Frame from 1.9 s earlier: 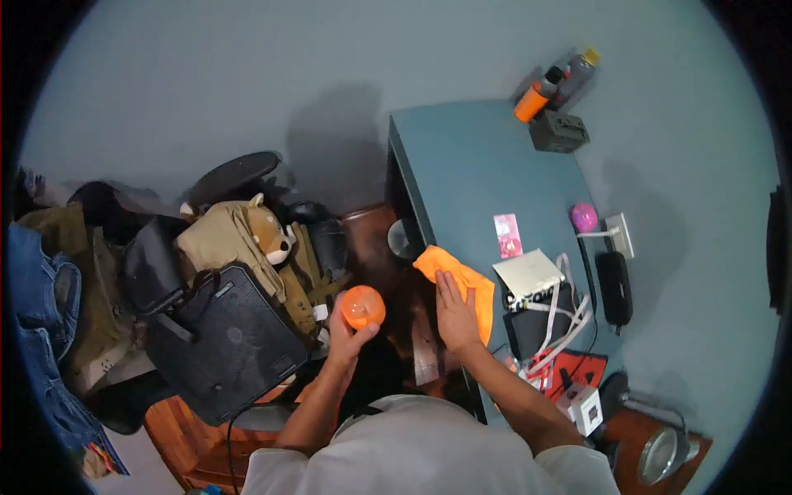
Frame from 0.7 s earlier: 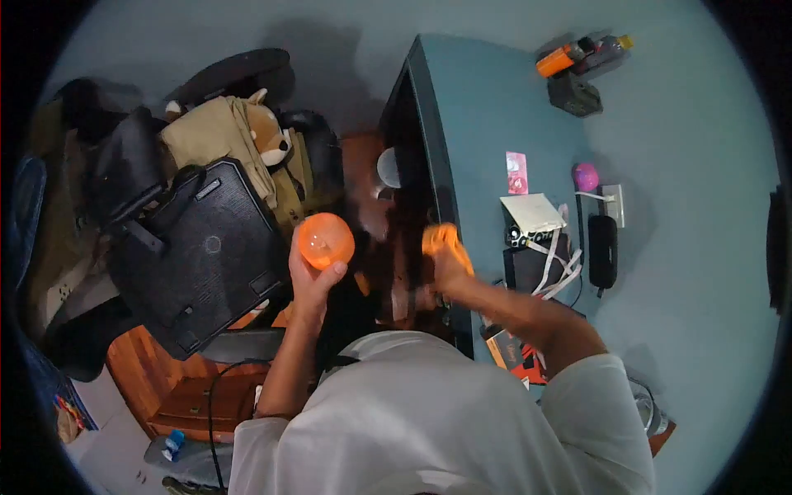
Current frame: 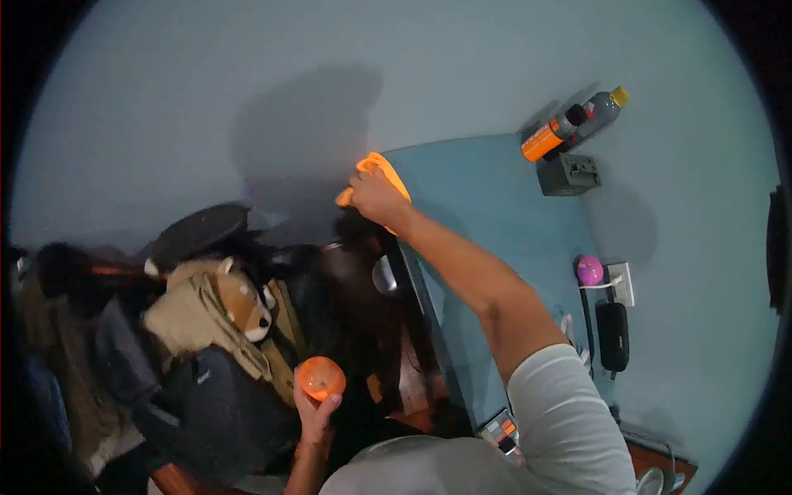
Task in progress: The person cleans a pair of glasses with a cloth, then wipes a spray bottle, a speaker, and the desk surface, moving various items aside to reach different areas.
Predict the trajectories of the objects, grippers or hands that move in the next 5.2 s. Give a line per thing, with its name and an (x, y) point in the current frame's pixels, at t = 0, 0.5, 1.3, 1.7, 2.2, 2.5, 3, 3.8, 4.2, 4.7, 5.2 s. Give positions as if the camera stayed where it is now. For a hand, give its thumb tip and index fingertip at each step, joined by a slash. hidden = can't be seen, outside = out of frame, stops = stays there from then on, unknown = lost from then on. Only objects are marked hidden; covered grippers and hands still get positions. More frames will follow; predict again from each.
orange cloth: (380, 183) (412, 180) (449, 281) (503, 229) (567, 227) (554, 227) (467, 325) outside outside outside outside
orange plastic ball: (321, 379) (336, 324) (385, 376) (395, 336) (361, 299) (354, 310) (423, 384) (499, 345) stops
left hand: (338, 393)/(314, 362) (353, 336)/(331, 307) (403, 398)/(381, 356) (412, 354)/(390, 317) (376, 312)/(352, 281) (367, 325)/(344, 292) (437, 406)/(420, 361) (496, 365)/(507, 321) (497, 372)/(509, 340) outside outside/(558, 488)
right hand: (364, 202)/(360, 199) (414, 165)/(403, 159) (452, 265)/(452, 252) (496, 202)/(521, 201) (575, 202)/(591, 212) (559, 210)/(574, 213) (438, 350)/(447, 323) outside outside outside outside

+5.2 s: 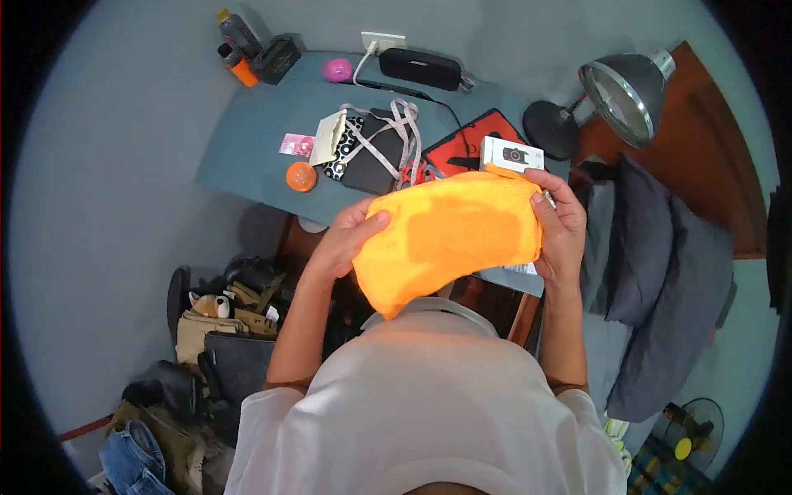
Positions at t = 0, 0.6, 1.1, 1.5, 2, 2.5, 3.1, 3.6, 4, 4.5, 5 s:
orange cloth: (448, 235) (326, 241) (244, 238) (191, 237) (233, 139) (313, 53) (380, 78) (272, 52) (300, 100) (332, 48) (295, 178)
black Bose speaker: (421, 69) (421, 69) (421, 69) (408, 62) (405, 44) (342, 2) outside (341, 58) (335, 65) (385, 93) (327, 41)
left hand: (389, 210)/(400, 202) (395, 237)/(382, 195) unknown
right hand: (532, 194)/(524, 173) (368, 186)/(342, 152) unknown

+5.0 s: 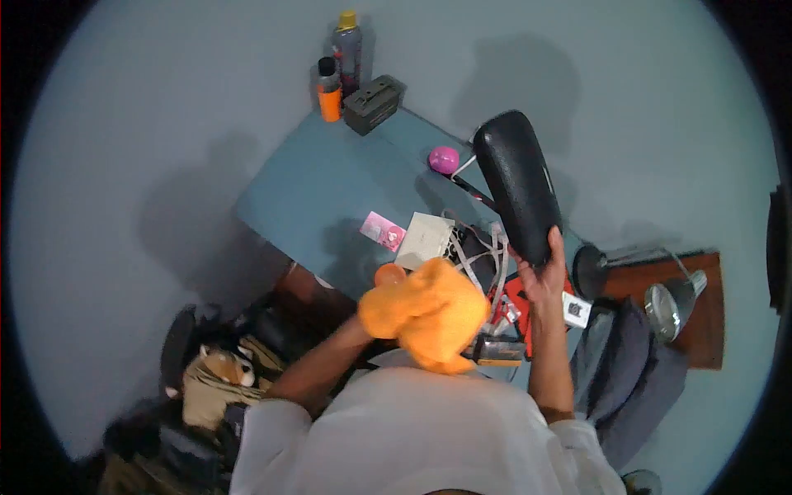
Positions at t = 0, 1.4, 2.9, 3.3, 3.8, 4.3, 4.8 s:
orange cloth: (427, 312) (288, 254) (288, 241) (298, 243) (292, 259) (318, 316) (512, 372)
orange plastic ball: (390, 276) (390, 276) (390, 276) (452, 310) (546, 357) (582, 456) (585, 454)
pink plastic ball: (443, 160) (443, 160) (445, 287) (396, 280) (556, 389) hidden hidden
black Bose speaker: (519, 186) (437, 119) (439, 128) stops
left hand: (414, 291)/(429, 276) (294, 244)/(282, 232) (292, 228)/(286, 214) (306, 220)/(306, 215) (295, 244)/(299, 239) (317, 300)/(304, 278) (528, 357)/(534, 336)
right hand: (555, 225)/(537, 214) (455, 130)/(466, 116) (420, 265)/(419, 253) (388, 288)/(391, 275) (569, 365)/(544, 349) (582, 450)/(590, 451) (586, 450)/(601, 449)

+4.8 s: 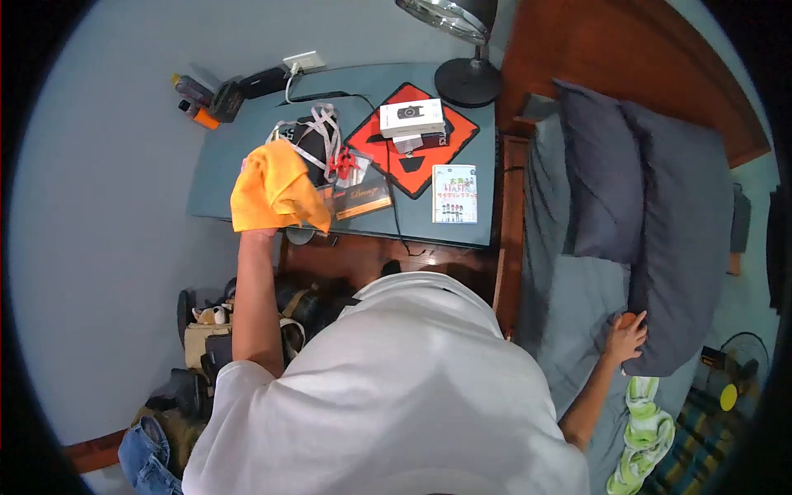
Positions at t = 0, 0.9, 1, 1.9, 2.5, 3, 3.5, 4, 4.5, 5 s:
orange cloth: (275, 189) (521, 274) (499, 272) (462, 248) (372, 219) (366, 215) (370, 212) (417, 251) (541, 361) (548, 383)
orange plastic ball: (627, 322) (625, 340) stops
eyeshadow palette: (320, 201) (320, 201) (320, 201) hidden hidden hidden hidden (336, 223) hidden hidden
black and orange flat box: (361, 199) (361, 199) (361, 199) (323, 201) (325, 204) (330, 206) (327, 202) (329, 203) (597, 303) (607, 331)
small white illustrated book: (454, 194) (454, 194) (454, 194) (459, 191) (361, 158) (361, 153) (375, 153) (463, 201) (597, 366) (599, 368)
small clear plastic packet: (354, 171) (354, 171) (354, 171) (354, 171) hidden hidden hidden (426, 206) hidden hidden
left hand: (252, 165)/(267, 149) (343, 229)/(337, 198) (338, 222)/(324, 180) (311, 221)/(303, 186) (307, 219)/(308, 184) (310, 222)/(309, 192) (309, 220)/(311, 194) (313, 220)/(336, 198) (568, 315)/(578, 308) (598, 323)/(610, 276)
right hand: (624, 314)/(647, 306) (510, 220)/(498, 216) (483, 219)/(486, 216) (456, 204)/(470, 200) (356, 173)/(362, 163) (347, 166)/(355, 162) (365, 169)/(369, 160) (443, 219)/(450, 200) (581, 364)/(580, 356) (591, 379)/(584, 382)

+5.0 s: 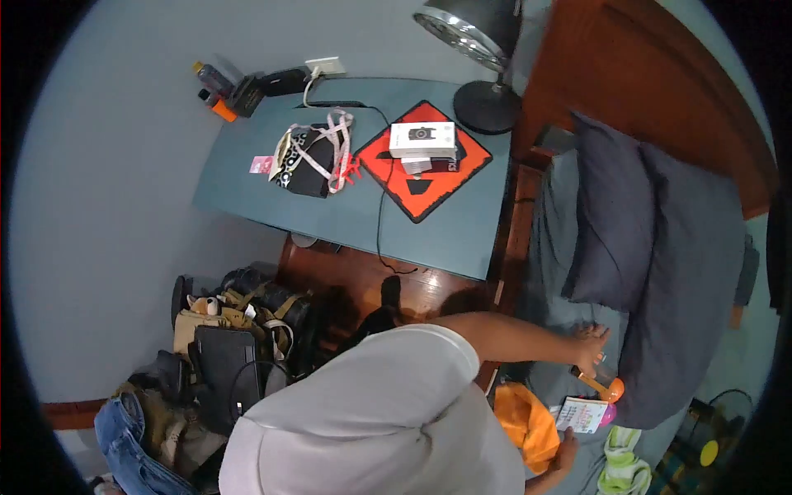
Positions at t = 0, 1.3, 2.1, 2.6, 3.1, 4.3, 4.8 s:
orange cloth: (527, 423) (317, 229) (310, 217) (320, 226) (316, 218) (447, 415) outside
black notebook: (312, 165) (312, 165) (321, 153) (316, 149) (312, 133) (482, 249) outside
white measuring tape: (325, 142) (325, 142) (332, 138) (329, 134) (337, 117) (531, 238) outside
cream notepad: (280, 153) (280, 153) (285, 146) (280, 144) (269, 136) (270, 149) (543, 348)
black and white patterned glasses case: (291, 158) (291, 158) (290, 157) (292, 154) (278, 144) (268, 141) (554, 346)
left hand: (586, 372)/(606, 325) (278, 185)/(272, 146) (293, 190)/(293, 151) (292, 174)/(282, 145) (272, 159)/(267, 138) (263, 150)/(264, 137) (525, 387)/(566, 344)
right hand: (571, 425)/(564, 427) (311, 194)/(317, 198) (311, 173)/(330, 169) (328, 182)/(340, 181) (330, 174)/(337, 166) (498, 405)/(519, 334) outside

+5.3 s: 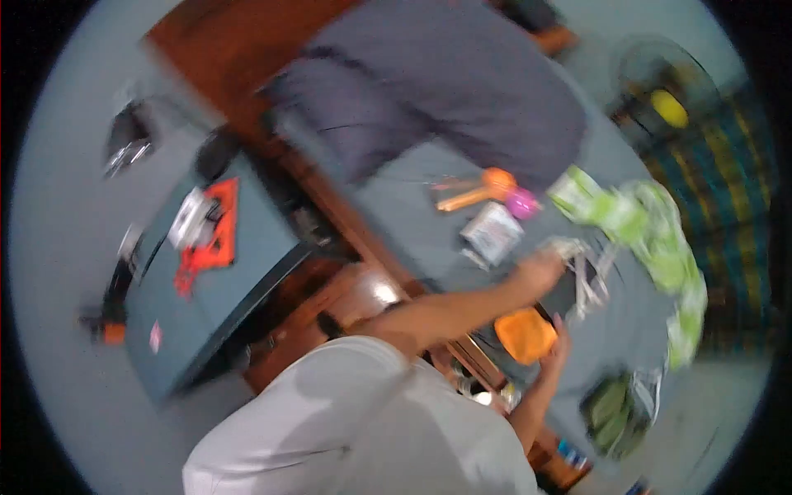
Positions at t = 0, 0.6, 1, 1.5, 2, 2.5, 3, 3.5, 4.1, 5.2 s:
orange cloth: (525, 335) (581, 325) (385, 282) (216, 273) (212, 270) (205, 314) (233, 310) (222, 310) (229, 311) (224, 306)
black notebook: (574, 285) (546, 340) hidden hidden hidden (461, 338) stops
cream notepad: (559, 251) (542, 262) stops
black and white patterned glasses case: (450, 263) (539, 293) stops
pink card: (156, 337) (156, 337) (156, 337) (163, 336) (162, 335) (192, 292) (173, 281) (180, 238) (156, 296) (161, 299)
red spring clamp: hidden (179, 283) (179, 283) (179, 283) (179, 283) (175, 293) (172, 303) (189, 262) stops
left hand: (553, 271)/(556, 261) (323, 252)/(324, 230) (158, 336)/(148, 324) (160, 347)/(153, 333) (159, 341)/(157, 336) (179, 290)/(182, 285) (170, 291)/(172, 284) (178, 246)/(180, 242) (164, 298)/(158, 284) (193, 303)/(183, 293)
right hand: (550, 320)/(549, 318) (624, 289)/(633, 280) (389, 195)/(403, 167) (176, 209)/(186, 188) (178, 205)/(187, 186) (185, 280)/(187, 273) (200, 268)/(203, 261) (196, 262)/(201, 255) (214, 280)/(220, 277) (214, 275)/(215, 268)

